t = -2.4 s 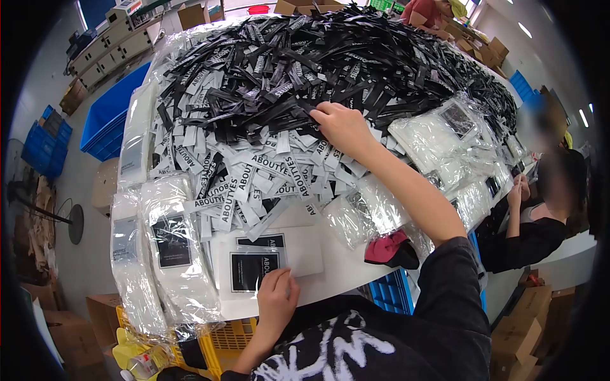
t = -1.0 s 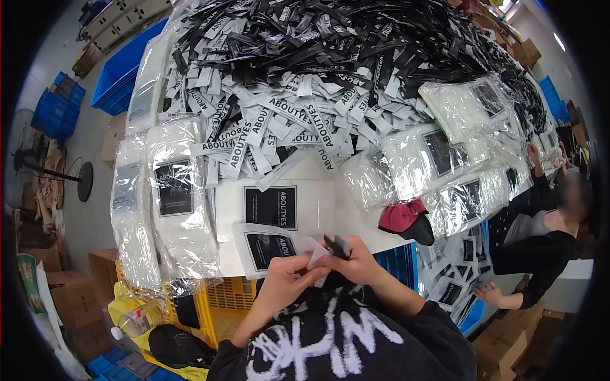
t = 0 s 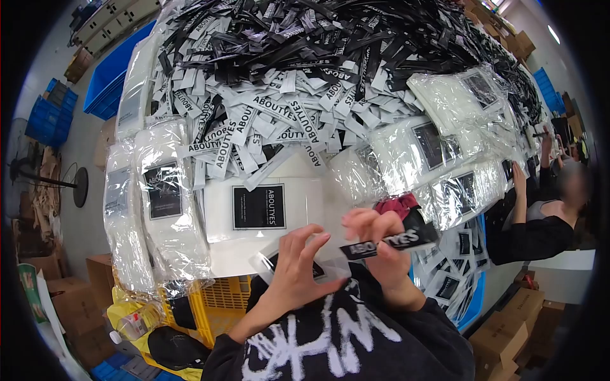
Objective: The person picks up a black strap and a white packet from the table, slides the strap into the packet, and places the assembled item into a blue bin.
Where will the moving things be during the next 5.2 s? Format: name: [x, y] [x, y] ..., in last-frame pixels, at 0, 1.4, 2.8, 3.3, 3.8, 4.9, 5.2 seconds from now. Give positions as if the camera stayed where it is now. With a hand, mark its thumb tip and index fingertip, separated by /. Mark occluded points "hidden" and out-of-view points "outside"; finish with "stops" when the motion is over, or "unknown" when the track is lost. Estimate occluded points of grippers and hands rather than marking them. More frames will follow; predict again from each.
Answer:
frosted white packet with black label: [300, 265] [328, 258] hidden hidden hidden hidden hidden
frosted white packet with black label: [264, 207] [264, 207] [264, 207] [252, 211] [254, 212] [268, 224] [268, 228]
black and white ABOUTYES strap pair: [388, 244] [332, 257] hidden hidden hidden hidden hidden
black and white ABOUTYES strap pair: hidden hidden [299, 101] [262, 78] [356, 105] [353, 231] [363, 234]
left hand: [338, 276]/[326, 236] [320, 251]/[320, 246] outside [296, 241]/[288, 215] [281, 229]/[278, 224] [294, 241]/[292, 246] [309, 249]/[297, 256]
right hand: [365, 246]/[361, 241] [341, 256]/[339, 251] [298, 119]/[304, 112] [270, 83]/[267, 74] [392, 90]/[386, 103] [345, 219]/[343, 220] [333, 220]/[334, 224]

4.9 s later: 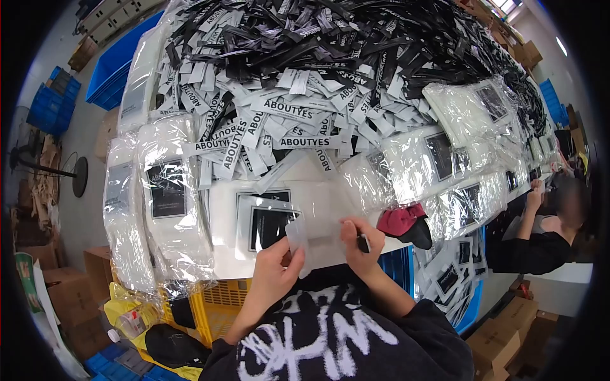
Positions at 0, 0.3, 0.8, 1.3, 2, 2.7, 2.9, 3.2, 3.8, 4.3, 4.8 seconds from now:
frosted white packet with black label: [276, 229] [277, 232] [271, 239] [303, 267] [302, 264] [309, 263] [317, 277] [309, 273] [423, 270] hidden hidden
frosted white packet with black label: [267, 196] [267, 196] [267, 196] [267, 196] [267, 196] [267, 196] [267, 196] [267, 196] [267, 196] [269, 212] [266, 212]
black and white ABOUTYES strap pair: [362, 240] [371, 242] [326, 256] [364, 247] [353, 241] [313, 261] [318, 277] [313, 273] [426, 270] hidden hidden
black and white ABOUTYES strap pair: hidden hidden hidden hidden hidden hidden hidden hidden hidden [357, 101] [352, 75]
left hand: [302, 247]/[300, 252] [318, 256]/[305, 262] [311, 258]/[301, 267] [339, 281]/[338, 260] [333, 262]/[304, 224] [294, 259]/[295, 249] [318, 276]/[312, 267] [309, 261]/[302, 259] [321, 250]/[323, 245] [311, 240]/[307, 217] [286, 230]/[285, 218]
right hand: [355, 227]/[353, 228] [342, 227]/[343, 231] [316, 262]/[313, 239] [335, 267]/[342, 260] [365, 230]/[343, 233] [338, 254]/[331, 244] [330, 268]/[330, 266] [329, 272]/[324, 265] [422, 267]/[427, 258] [364, 114]/[356, 103] [351, 80]/[356, 74]

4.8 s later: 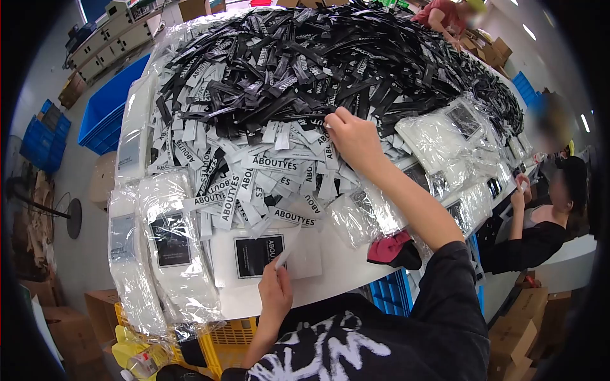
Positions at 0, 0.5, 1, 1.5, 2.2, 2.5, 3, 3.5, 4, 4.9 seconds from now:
frosted white packet with black label: [264, 255] [265, 255] [259, 259] [279, 273] [270, 289] [280, 272] [288, 293] [296, 293] [295, 305] [325, 300]
black and white ABOUTYES strap pair: [329, 124] [346, 114] [331, 254] [337, 273] [309, 301] [333, 290] [356, 256] [350, 273] [310, 288] [331, 297]
left hand: [284, 270]/[282, 260] [290, 270]/[288, 258] [278, 278]/[277, 270] [318, 304]/[318, 282] [309, 295]/[306, 286] [298, 288]/[283, 273] [322, 298]/[300, 257] [325, 302]/[307, 258] [291, 291]/[290, 290] [326, 294]/[324, 290]
right hand: [328, 128]/[332, 123] [345, 109]/[352, 109] [319, 243]/[324, 241] [325, 273]/[328, 283] [312, 300]/[294, 273] [319, 282]/[312, 263] [351, 254]/[342, 247] [362, 264]/[347, 264] [330, 275]/[327, 260] [333, 297]/[328, 291]

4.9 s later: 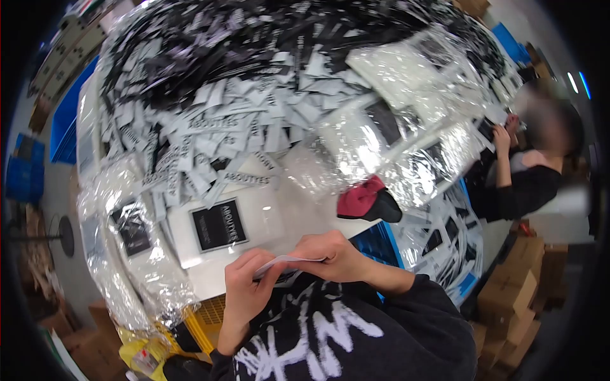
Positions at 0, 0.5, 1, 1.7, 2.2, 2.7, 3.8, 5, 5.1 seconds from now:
frosted white packet with black label: [289, 268] [412, 246] hidden hidden hidden hidden hidden hidden hidden
frosted white packet with black label: [227, 225] [227, 225] [220, 228] [210, 229] [231, 247] [228, 247] [246, 268] [259, 283] [267, 276]
black and white ABOUTYES strap pair: [291, 266] [412, 246] hidden hidden hidden hidden hidden hidden hidden
black and white ABOUTYES strap pair: hidden hidden [238, 140] [301, 200] [283, 230] [259, 262] [297, 237] [300, 239] [286, 247]
left hand: [283, 262]/[280, 258] [283, 245]/[276, 226] [257, 244]/[253, 226] [235, 245]/[229, 228] [277, 273]/[269, 248] [262, 257]/[259, 250] [293, 261]/[244, 226] [249, 260]/[249, 254] [249, 257]/[250, 252]
right hand: [293, 266]/[286, 259] [407, 240]/[400, 225] [245, 141]/[236, 134] [273, 193]/[279, 196] [271, 241]/[279, 246] [272, 261]/[252, 233] [301, 216]/[285, 220] [296, 229]/[279, 239] [284, 242]/[269, 244]

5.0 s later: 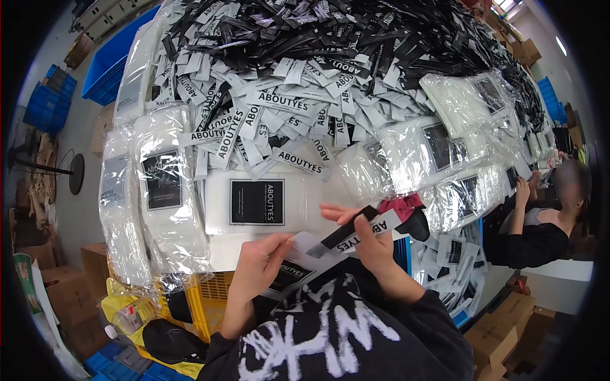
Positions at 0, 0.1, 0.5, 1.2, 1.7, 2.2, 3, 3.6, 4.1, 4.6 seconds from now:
frosted white packet with black label: [291, 267] [305, 261] [305, 262] [305, 276] [304, 276] [308, 275] [360, 260] hidden hidden hidden
black and white ABOUTYES strap pair: [353, 231] [337, 236] [311, 255] [311, 271] [311, 272] [314, 272] [360, 260] hidden hidden hidden
black and white ABOUTYES strap pair: hidden hidden hidden hidden hidden hidden hidden [345, 60] [347, 67] [362, 224]
left hand: [290, 241]/[291, 236] [292, 239]/[292, 234] [300, 242]/[303, 236] [309, 253]/[309, 247] [308, 254]/[309, 248] [314, 256]/[314, 251] [333, 260]/[341, 247] [305, 235]/[299, 209] [302, 235]/[298, 208] [296, 239]/[291, 207]
right hand: [351, 221]/[332, 227] [337, 231]/[321, 230] [335, 246]/[329, 237] [340, 258]/[328, 256] [340, 260]/[327, 254] [322, 269]/[314, 256] [389, 259]/[382, 251] [339, 70]/[340, 67] [353, 87]/[345, 74] [339, 212]/[337, 211]

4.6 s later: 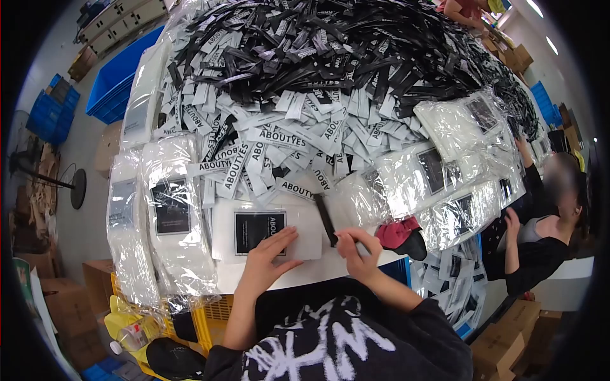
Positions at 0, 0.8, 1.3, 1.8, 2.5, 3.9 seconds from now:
frosted white packet with black label: [267, 232] [281, 261] [275, 263] [313, 280] [312, 283] [317, 306]
black and white ABOUTYES strap pair: [361, 249] [315, 284] [316, 292] [371, 268] [367, 257] [331, 308]
left hand: [300, 263]/[295, 234] [299, 280]/[296, 266] [304, 282]/[303, 269] [338, 296]/[337, 266] [338, 292]/[318, 249] [325, 293]/[319, 289]
right hand: [340, 238]/[338, 237] [308, 289]/[300, 275] [321, 278]/[310, 260] [347, 267]/[349, 264] [345, 263]/[339, 249] [339, 305]/[344, 301]

